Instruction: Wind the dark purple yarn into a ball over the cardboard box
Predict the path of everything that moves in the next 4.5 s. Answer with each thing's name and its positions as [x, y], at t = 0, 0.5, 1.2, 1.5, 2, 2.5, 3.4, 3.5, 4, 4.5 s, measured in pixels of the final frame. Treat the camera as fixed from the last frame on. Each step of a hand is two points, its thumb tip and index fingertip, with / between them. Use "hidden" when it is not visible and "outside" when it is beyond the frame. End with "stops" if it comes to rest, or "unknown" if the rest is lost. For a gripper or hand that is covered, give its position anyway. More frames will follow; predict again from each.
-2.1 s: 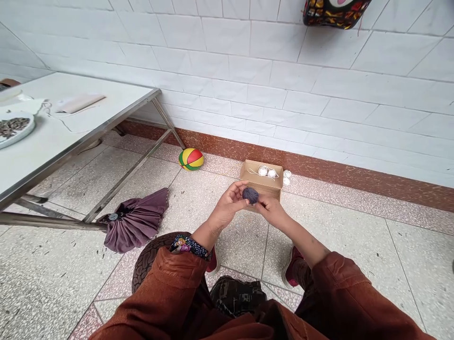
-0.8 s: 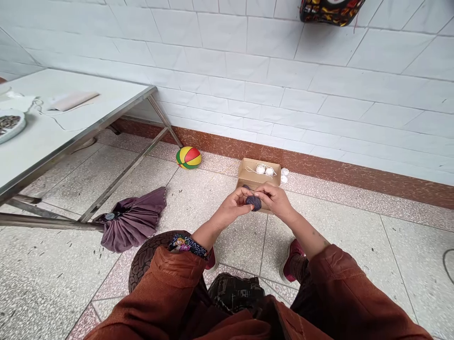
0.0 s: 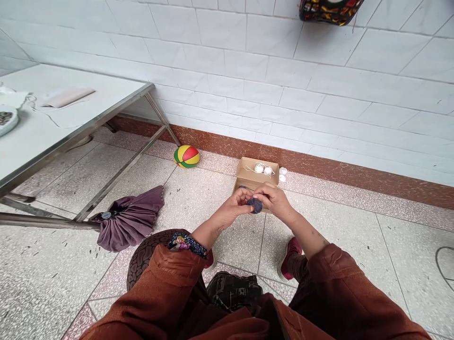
dark purple yarn ball: [255, 205] [244, 190] [250, 194] [261, 203] [248, 197] [251, 193] [258, 201] [254, 197] [254, 201] [247, 190]
left hand: [256, 209]/[253, 198] [248, 194]/[242, 187] [254, 199]/[247, 190] [260, 209]/[257, 197] [253, 204]/[249, 195] [251, 197]/[248, 188] [256, 204]/[255, 193] [253, 200]/[253, 191] [258, 208]/[253, 199] [248, 193]/[244, 186]
right hand: [254, 194]/[254, 198] [248, 209]/[246, 212] [253, 208]/[252, 212] [260, 192]/[259, 196] [256, 199]/[255, 202] [252, 202]/[248, 203] [261, 191]/[259, 196] [259, 194]/[257, 199] [257, 201]/[256, 204] [251, 206]/[250, 210]

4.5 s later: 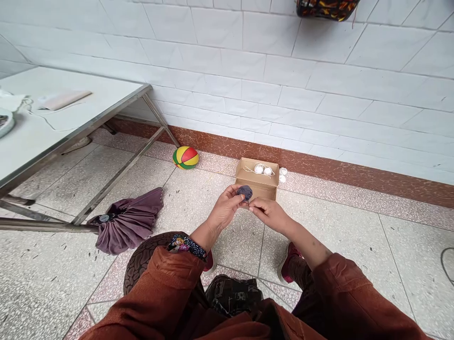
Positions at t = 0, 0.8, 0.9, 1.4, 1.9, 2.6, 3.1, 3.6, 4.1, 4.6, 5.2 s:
dark purple yarn ball: [245, 193] [243, 193] [244, 195] [253, 205] [244, 197] [252, 201] [245, 195] [255, 204] [243, 192] [247, 192] [251, 205]
left hand: [246, 196]/[242, 189] [244, 195]/[242, 188] [246, 198]/[244, 191] [251, 210]/[254, 192] [247, 202]/[248, 191] [250, 206]/[252, 190] [248, 198]/[245, 192] [253, 208]/[256, 188] [246, 195]/[243, 188] [247, 198]/[249, 186] [252, 215]/[257, 196]
right hand: [249, 208]/[249, 213] [250, 208]/[249, 212] [251, 210]/[249, 214] [257, 197]/[256, 202] [251, 210]/[250, 213] [259, 195]/[257, 200] [250, 213]/[249, 216] [259, 193]/[259, 198] [248, 214]/[247, 217] [251, 202]/[251, 208] [259, 200]/[257, 204]

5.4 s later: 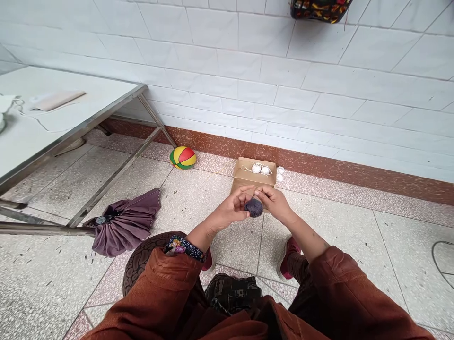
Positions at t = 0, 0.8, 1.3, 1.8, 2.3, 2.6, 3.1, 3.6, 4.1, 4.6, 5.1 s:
dark purple yarn ball: [253, 207] [254, 209] [242, 197] [247, 196] [249, 203] [246, 198] [251, 207] [243, 195] [249, 183] [255, 188] [238, 170]
left hand: [252, 216]/[255, 188] [252, 217]/[256, 189] [246, 204]/[244, 193] [247, 202]/[249, 189] [253, 209]/[250, 191] [246, 204]/[245, 183] [251, 216]/[252, 187] [247, 200]/[239, 181] [252, 191]/[249, 173] [254, 196]/[256, 171] [240, 175]/[235, 158]
right hand: [255, 192]/[255, 198] [254, 195]/[254, 202] [249, 209]/[248, 212] [257, 195]/[257, 200] [252, 198]/[250, 202] [251, 195]/[251, 200] [250, 195]/[250, 199] [246, 211]/[246, 214] [256, 195]/[253, 198] [257, 177]/[254, 179] [243, 188]/[242, 191]

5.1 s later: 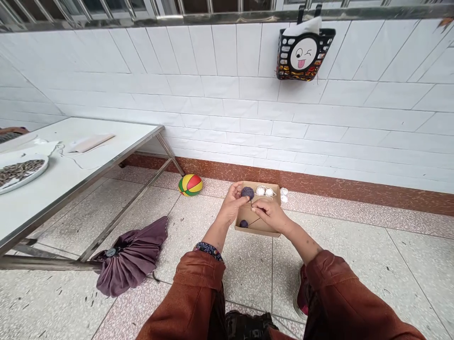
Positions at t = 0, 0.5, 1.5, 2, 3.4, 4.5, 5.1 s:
dark purple yarn ball: [247, 194] [271, 207] [272, 197] [276, 207] [262, 197] [268, 210] [262, 199]
left hand: [249, 198]/[244, 183] [269, 215]/[272, 189] [275, 202]/[273, 189] [277, 217]/[279, 203] [264, 200]/[262, 192] [272, 216]/[270, 205] [267, 202]/[263, 195]
right hand: [252, 209]/[251, 213] [273, 189]/[272, 193] [276, 205]/[274, 208] [278, 206]/[275, 209] [273, 204]/[273, 208] [269, 205]/[267, 208] [267, 210]/[265, 212]

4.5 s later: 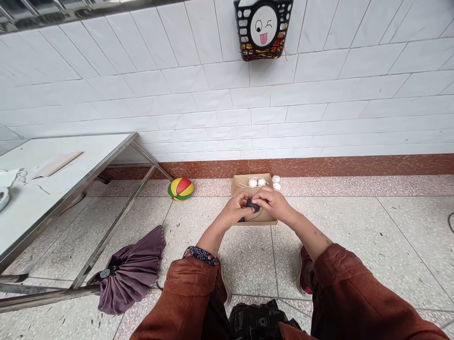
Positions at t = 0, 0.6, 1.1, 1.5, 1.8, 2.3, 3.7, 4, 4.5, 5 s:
dark purple yarn ball: [253, 205] [246, 194] [248, 195] [249, 202] [252, 199] [256, 211] [244, 198] [256, 211] [244, 200] [253, 199]
left hand: [257, 211]/[254, 199] [250, 197]/[246, 190] [247, 199]/[247, 188] [253, 207]/[247, 189] [253, 203]/[250, 184] [259, 216]/[257, 190] [248, 201]/[241, 184] [255, 214]/[256, 190] [248, 205]/[240, 187] [252, 201]/[252, 186]
right hand: [252, 200]/[252, 203] [252, 205]/[250, 208] [254, 197]/[254, 202] [255, 197]/[253, 202] [255, 197]/[256, 204] [257, 197]/[258, 202] [252, 217]/[249, 220] [260, 193]/[260, 199] [248, 217]/[246, 221] [258, 196]/[257, 200]

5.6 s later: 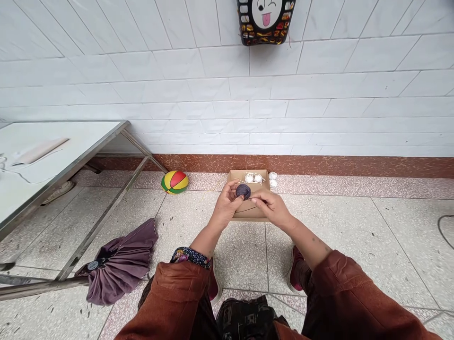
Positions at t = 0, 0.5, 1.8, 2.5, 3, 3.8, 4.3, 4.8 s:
dark purple yarn ball: [243, 192] [247, 192] [254, 202] [246, 201] [252, 201] [246, 205] [242, 196] [254, 208]
left hand: [246, 197]/[240, 181] [246, 195]/[246, 187] [255, 211]/[255, 190] [252, 208]/[246, 199] [253, 206]/[251, 193] [250, 213]/[245, 198] [245, 200]/[241, 193] [254, 215]/[251, 194]
right hand: [252, 200]/[248, 202] [252, 195]/[252, 201] [256, 192]/[256, 197] [252, 200]/[251, 204] [254, 194]/[255, 199] [251, 202]/[250, 206] [248, 208]/[247, 212] [255, 193]/[255, 197]

